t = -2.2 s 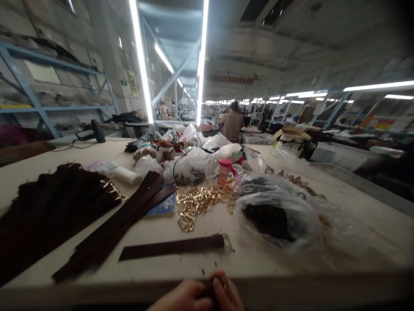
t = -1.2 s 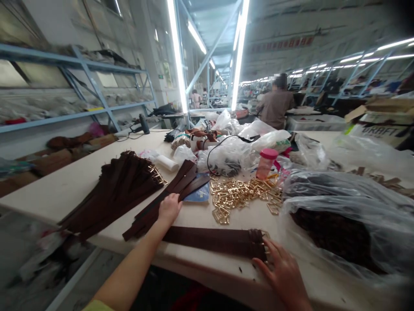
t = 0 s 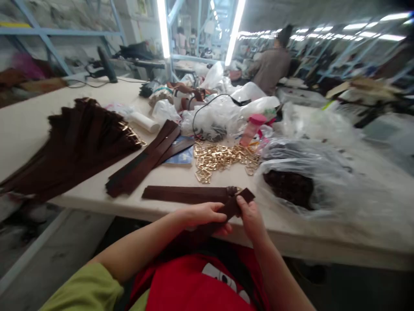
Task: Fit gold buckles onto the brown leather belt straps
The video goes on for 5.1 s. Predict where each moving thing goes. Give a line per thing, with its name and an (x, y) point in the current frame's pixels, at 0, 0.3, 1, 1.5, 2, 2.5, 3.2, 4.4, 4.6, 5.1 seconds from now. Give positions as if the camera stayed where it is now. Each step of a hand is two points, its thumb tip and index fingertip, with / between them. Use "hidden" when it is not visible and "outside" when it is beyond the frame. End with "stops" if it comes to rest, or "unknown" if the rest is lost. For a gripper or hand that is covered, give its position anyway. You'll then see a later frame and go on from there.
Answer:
brown leather strap: (197, 230) (203, 218) (210, 213) (201, 218) (207, 215) (200, 210) (196, 215) (202, 222) (204, 223) (208, 218)
small brown leather keeper loop: hidden (288, 189) (258, 184) (245, 197) (236, 197) hidden hidden hidden hidden hidden
gold buckle: hidden hidden hidden hidden hidden hidden (246, 170) (231, 198) (233, 199) (238, 198)
left hand: (231, 218)/(229, 217) (230, 206)/(228, 208) (234, 202)/(232, 207) (223, 211)/(220, 217) (225, 208)/(225, 213) (220, 192)/(220, 195) (216, 195)/(211, 201) (227, 204)/(223, 208) (224, 209)/(222, 213) (226, 212)/(225, 216)
right hand: (241, 196)/(237, 197) (282, 186)/(281, 184) (264, 185)/(258, 187) (248, 197)/(243, 190) (238, 200)/(235, 195) (243, 170)/(241, 170) (244, 172)/(245, 174) (233, 197)/(229, 194) (238, 197)/(234, 194) (240, 198)/(238, 193)

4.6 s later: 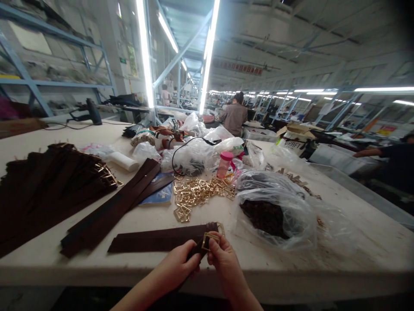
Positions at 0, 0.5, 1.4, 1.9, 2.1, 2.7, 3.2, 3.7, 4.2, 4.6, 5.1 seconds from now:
brown leather strap: (179, 278) (184, 271) (176, 279) (175, 282) (175, 285) (176, 289) (176, 291) stops
gold buckle: (210, 242) (214, 239) (208, 240) (200, 252) (198, 256) (201, 258) (200, 260) (200, 264) (200, 264) (200, 262) (198, 266)
left hand: (200, 255)/(199, 261) (202, 259)/(202, 264) (201, 257)/(200, 264) (201, 266)/(201, 262) (201, 261)/(197, 264) (203, 262)/(201, 269) (203, 263)/(201, 270) (206, 264)/(204, 272) (206, 263)/(203, 270) (205, 264)/(201, 271) (203, 277)/(202, 280)
right hand: (213, 239)/(211, 235) (216, 240)/(216, 234) (211, 244)/(212, 233) (203, 254)/(200, 249) (204, 256)/(202, 254) (210, 252)/(207, 254) (209, 256)/(210, 255) (209, 256)/(205, 252) (209, 260)/(208, 256) stops

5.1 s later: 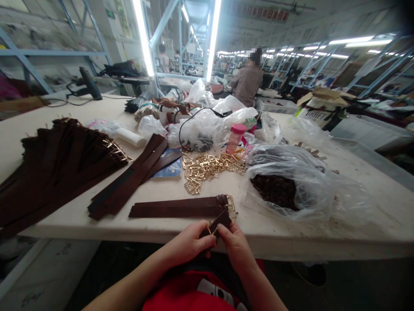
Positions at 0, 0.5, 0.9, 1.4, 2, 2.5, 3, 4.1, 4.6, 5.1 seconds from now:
brown leather strap: (192, 251) (192, 249) (193, 247) (195, 251) (196, 254) (194, 255) (200, 240) (200, 239) (199, 240) (204, 239)
small brown leather keeper loop: hidden hidden hidden hidden hidden hidden (267, 201) (229, 213) (225, 219) (226, 219)
left hand: (216, 240)/(215, 242) (214, 238)/(210, 239) (215, 235)/(213, 238) (218, 234)/(215, 242) (221, 242)/(219, 245) (218, 234)/(211, 227) (220, 224)/(216, 225) (219, 225)/(215, 224) (218, 229)/(216, 229) (221, 229)/(218, 228)
right hand: (219, 226)/(217, 221) (218, 226)/(218, 224) (218, 227)/(220, 226) (220, 231)/(221, 230) (221, 232)/(220, 227) (221, 240)/(214, 229) (267, 206)/(266, 200) (234, 219)/(231, 209) (230, 215)/(222, 222) (231, 214)/(221, 212)

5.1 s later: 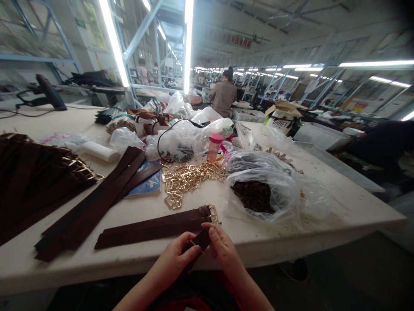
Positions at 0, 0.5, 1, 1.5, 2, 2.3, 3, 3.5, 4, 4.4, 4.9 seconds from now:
brown leather strap: (184, 263) (187, 267) (187, 267) (187, 267) (188, 269) (188, 270) (186, 264) (186, 267) (188, 270) (189, 273) (191, 274)
gold buckle: (195, 245) (199, 248) (198, 248) (199, 248) (200, 247) (199, 247) (194, 243) (196, 244) (197, 251) (205, 252) (209, 250)
small brown leather keeper loop: (206, 236) (209, 240) (207, 242) (207, 244) (206, 246) (206, 246) hidden hidden hidden hidden hidden
left hand: (202, 248)/(199, 247) (205, 250)/(205, 249) (204, 252)/(204, 250) (205, 251)/(205, 251) (204, 253)/(204, 251) (203, 253)/(203, 252) (193, 250)/(198, 236) (195, 252)/(197, 239) (193, 255)/(195, 241) (195, 264)/(199, 254) (197, 275)/(205, 265)
right hand: (211, 229)/(202, 228) (214, 230)/(203, 225) (211, 228)/(200, 228) (211, 230)/(201, 229) (214, 234)/(203, 231) (214, 236)/(203, 232) (205, 240)/(201, 242) (204, 247)/(199, 245) (201, 251)/(192, 256) (203, 255)/(193, 257) (201, 254)/(209, 262)

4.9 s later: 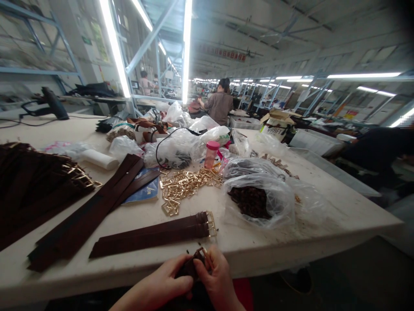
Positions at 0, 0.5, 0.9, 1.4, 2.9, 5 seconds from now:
brown leather strap: (186, 281) (186, 281) (187, 284) (187, 282) (192, 284) (151, 231)
gold buckle: (204, 256) (202, 254) (212, 258) (211, 257) (210, 269) (209, 223)
left hand: (192, 281)/(200, 272) (197, 272)/(202, 267) (200, 273)/(201, 272) (194, 276)/(196, 273) (195, 275)/(191, 291) unknown
right hand: (197, 260)/(206, 269) (207, 250)/(194, 248) (199, 263)/(194, 260) (199, 258)/(197, 258) (198, 270)/(193, 270) (211, 229)/(212, 214)

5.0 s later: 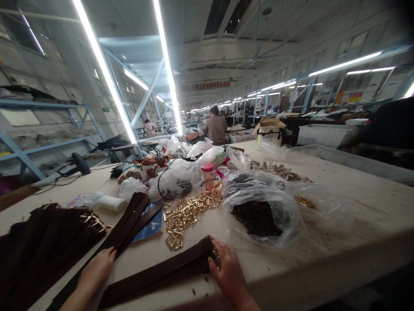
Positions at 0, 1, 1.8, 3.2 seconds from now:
brown leather strap: (158, 270) (175, 262) (157, 272) (157, 272)
brown leather strap: hidden (155, 280) (171, 294) (179, 288)
right hand: (213, 258)/(212, 242) (229, 255)/(223, 249) (209, 305)/(208, 266) (234, 218)/(235, 219)

